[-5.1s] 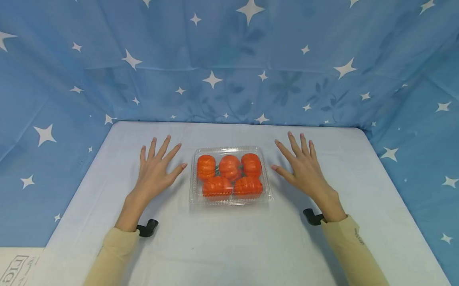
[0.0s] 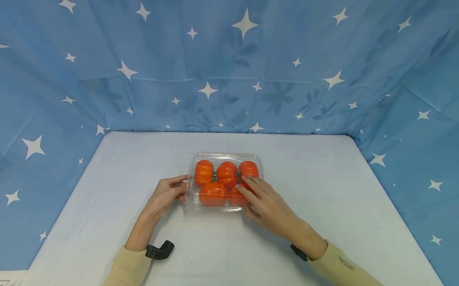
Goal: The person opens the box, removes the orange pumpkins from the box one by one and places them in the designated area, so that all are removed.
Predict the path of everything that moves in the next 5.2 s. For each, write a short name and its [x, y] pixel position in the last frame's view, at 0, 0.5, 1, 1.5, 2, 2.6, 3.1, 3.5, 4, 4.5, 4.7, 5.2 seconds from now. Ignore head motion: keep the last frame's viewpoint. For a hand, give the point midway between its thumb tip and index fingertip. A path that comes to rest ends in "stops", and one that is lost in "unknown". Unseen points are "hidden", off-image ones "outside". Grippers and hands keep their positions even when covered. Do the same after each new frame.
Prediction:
right hand: [245, 197] [253, 193] [254, 195] [259, 194] [261, 194] [261, 183] [268, 163] [266, 153] [264, 145] [262, 141] [259, 140] [257, 149]

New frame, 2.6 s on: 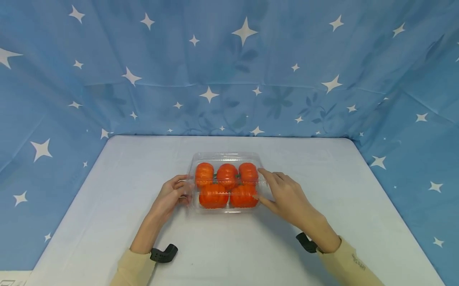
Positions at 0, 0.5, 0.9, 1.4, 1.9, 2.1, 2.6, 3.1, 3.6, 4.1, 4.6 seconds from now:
right hand: [261, 185] [268, 164] [266, 155] [264, 147] [262, 143] [259, 142] [257, 152] [256, 157] [257, 159] [257, 166] [250, 188]

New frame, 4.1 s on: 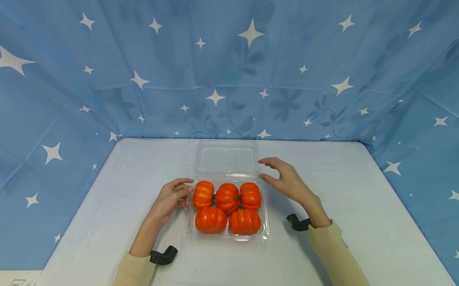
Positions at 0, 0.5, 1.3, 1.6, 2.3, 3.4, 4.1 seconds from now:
small orange pumpkin: [250, 195] [250, 195] [250, 196] [250, 196] [252, 195] [252, 182] [260, 171]
right hand: [263, 170] [255, 193] [252, 198] [253, 197] [256, 197] [262, 186] [271, 175]

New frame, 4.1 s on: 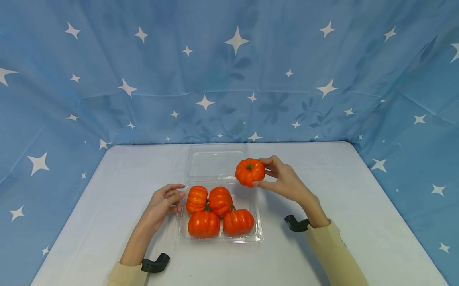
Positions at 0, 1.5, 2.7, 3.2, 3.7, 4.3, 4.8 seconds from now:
small orange pumpkin: [250, 172] [274, 164] stops
right hand: [261, 176] [285, 165] [286, 167] [286, 167] [288, 163] [273, 174] [254, 193]

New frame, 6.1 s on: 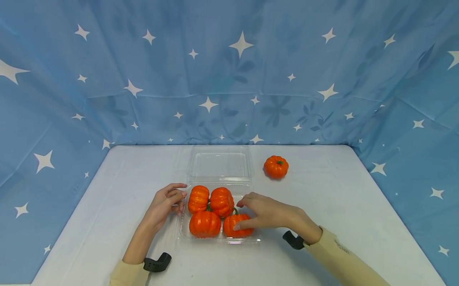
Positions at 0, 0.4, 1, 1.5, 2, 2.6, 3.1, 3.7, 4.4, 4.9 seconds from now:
small orange pumpkin: [238, 226] [236, 224] [237, 223] [240, 218] [245, 210] [251, 199] [256, 192] [267, 188] [283, 184] [295, 181]
right hand: [240, 219] [237, 224] [238, 224] [244, 218] [250, 211] [257, 200] [263, 195] [274, 191] [290, 187] [303, 184]

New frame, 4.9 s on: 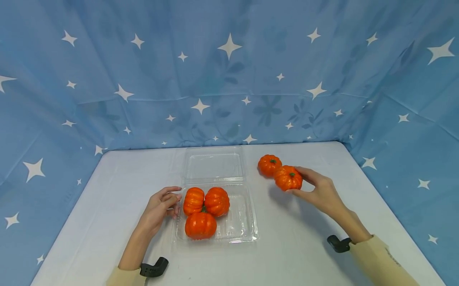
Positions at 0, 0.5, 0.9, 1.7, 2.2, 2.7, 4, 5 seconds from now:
right hand: [296, 181] [304, 178] [303, 178] [300, 176] [298, 176] [288, 175] [242, 183] [216, 192]

